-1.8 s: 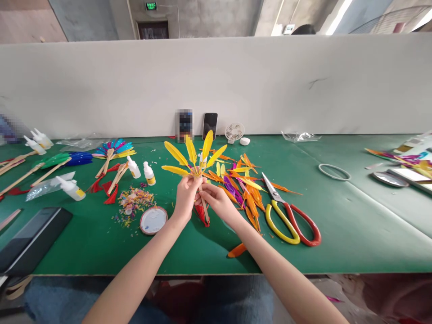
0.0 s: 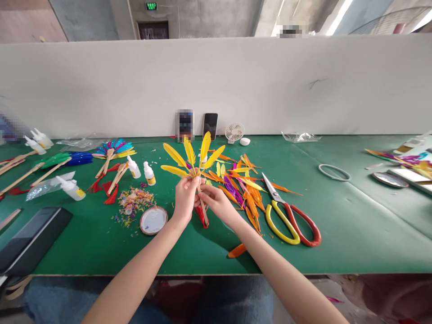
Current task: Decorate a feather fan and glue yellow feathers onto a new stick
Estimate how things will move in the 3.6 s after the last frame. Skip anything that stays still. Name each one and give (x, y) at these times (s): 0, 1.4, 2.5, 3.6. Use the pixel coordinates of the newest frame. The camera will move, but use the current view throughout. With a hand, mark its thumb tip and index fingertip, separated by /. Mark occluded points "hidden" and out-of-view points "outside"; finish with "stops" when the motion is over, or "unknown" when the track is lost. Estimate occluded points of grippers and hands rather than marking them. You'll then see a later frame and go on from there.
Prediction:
yellow feather fan with wooden handle and red tassel: (196, 172) (195, 172) (203, 167) (208, 166)
left hand: (200, 176)/(201, 178) (198, 176)/(200, 180) (199, 174)/(205, 173) (192, 174)/(192, 182)
right hand: (196, 194)/(193, 191) (195, 194)/(193, 193) (207, 183)/(210, 194) (212, 179)/(202, 177)

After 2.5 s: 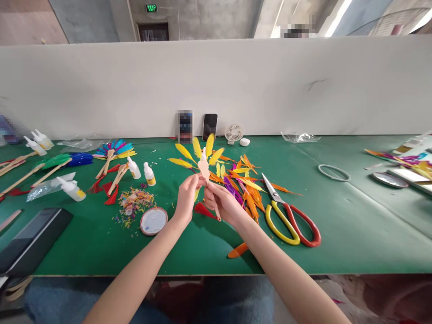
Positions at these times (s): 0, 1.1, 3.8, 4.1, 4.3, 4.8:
left hand: (199, 174)/(205, 174) (192, 175)/(192, 183) unknown
right hand: (207, 184)/(210, 194) (212, 180)/(202, 178) (205, 186)/(202, 181) (202, 186)/(199, 180) (200, 187)/(198, 182) (198, 189)/(196, 184)

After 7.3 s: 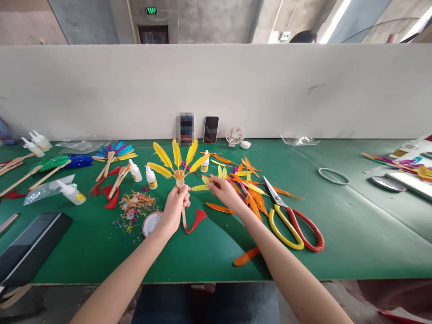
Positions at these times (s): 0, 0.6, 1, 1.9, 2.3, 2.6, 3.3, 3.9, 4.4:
long yellow feather: (207, 181) (214, 184) (222, 185) (237, 168) (237, 167) (228, 166) (194, 150) stops
left hand: (191, 183)/(188, 190) (196, 193)/(194, 192) (193, 192)/(191, 191) (193, 184)/(193, 190) (192, 187)/(191, 189) (193, 188)/(192, 189) (185, 184)/(186, 182) (190, 185)/(190, 183) (190, 184)/(190, 186)
right hand: (207, 184)/(207, 187) (210, 180)/(212, 185) (218, 173)/(218, 177) (233, 164)/(225, 170) (231, 163)/(222, 169) (215, 169)/(214, 172) (186, 159)/(186, 162) (187, 162)/(187, 163) (188, 161)/(193, 161)

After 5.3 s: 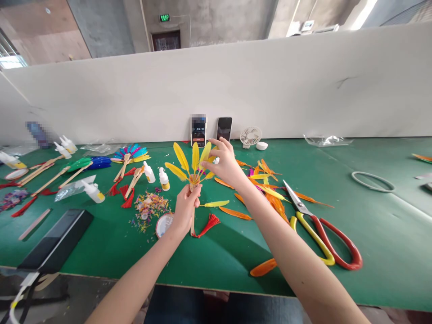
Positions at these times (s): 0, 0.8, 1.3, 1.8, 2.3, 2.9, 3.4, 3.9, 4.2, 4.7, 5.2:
left hand: (204, 184)/(202, 188) (204, 184)/(201, 188) (204, 185)/(204, 189) (204, 186)/(204, 189) (200, 184)/(199, 186) (202, 186)/(198, 192) stops
right hand: (201, 163)/(205, 164) (200, 164)/(203, 151) (206, 155)/(209, 155) (208, 154)/(210, 157) (210, 157)/(198, 153) (208, 184)/(194, 179) stops

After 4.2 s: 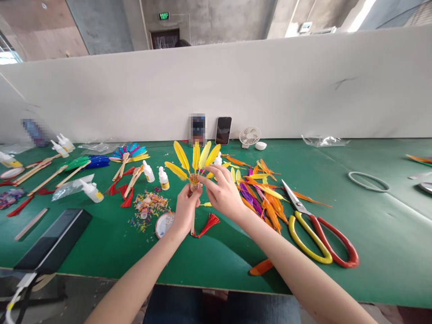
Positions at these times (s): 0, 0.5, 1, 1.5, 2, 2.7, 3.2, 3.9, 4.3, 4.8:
yellow feather fan with wooden handle and red tassel: (194, 179) (194, 180) (194, 180) (194, 180) (194, 180) (195, 180) (189, 177) (199, 166) (232, 146) (224, 152)
small pale yellow feather: (207, 204) (207, 204) (207, 204) (207, 204) (207, 204) (207, 204) (207, 204) (207, 204) (207, 204) (217, 202)
long yellow feather: (204, 155) (205, 155) (205, 155) (205, 156) (205, 155) (205, 155) (194, 154) (203, 144) (239, 115) (226, 122)
left hand: (203, 184)/(196, 194) (203, 184)/(197, 193) (203, 184)/(196, 194) (203, 185)/(197, 193) (204, 185)/(197, 194) (204, 186)/(196, 194) (198, 183)/(198, 184) (204, 186)/(201, 179) (205, 193)/(204, 198) (204, 204)/(206, 207)
right hand: (207, 184)/(195, 178) (208, 185)/(194, 178) (208, 184)/(195, 178) (208, 185)/(195, 178) (207, 185)/(196, 178) (207, 185)/(194, 178) (207, 185)/(205, 186) (201, 188)/(205, 191) (233, 168)/(232, 171) (226, 172)/(225, 176)

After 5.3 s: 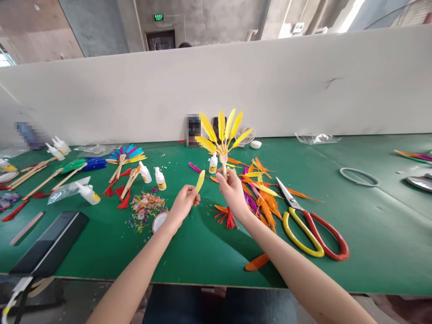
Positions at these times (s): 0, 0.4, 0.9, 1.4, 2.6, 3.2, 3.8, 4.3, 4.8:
yellow feather fan with wooden handle and red tassel: (223, 153) (215, 160) (220, 157) (215, 160) (214, 159) (225, 153) (221, 155) (215, 157) (210, 159)
small pale yellow feather: (200, 181) (207, 182) (210, 185) (209, 179) (209, 178) (218, 172) (215, 174) (211, 175) (200, 174)
long yellow feather: (229, 125) (218, 131) (227, 129) (221, 131) (218, 127) (234, 123) (227, 123) (220, 127) (213, 128)
left hand: (199, 187)/(197, 194) (208, 189)/(205, 194) (210, 191)/(208, 195) (209, 191)/(204, 195) (207, 188)/(205, 196) (208, 201)/(211, 208) (152, 195)/(150, 203) (158, 192)/(155, 201) (209, 191)/(204, 198)
right hand: (217, 173)/(217, 175) (207, 179)/(214, 189) (212, 176)/(218, 187) (205, 182)/(213, 190) (205, 180)/(216, 191) (214, 174)/(222, 184) (211, 175)/(219, 185) (206, 178)/(216, 187) (204, 180)/(205, 186)

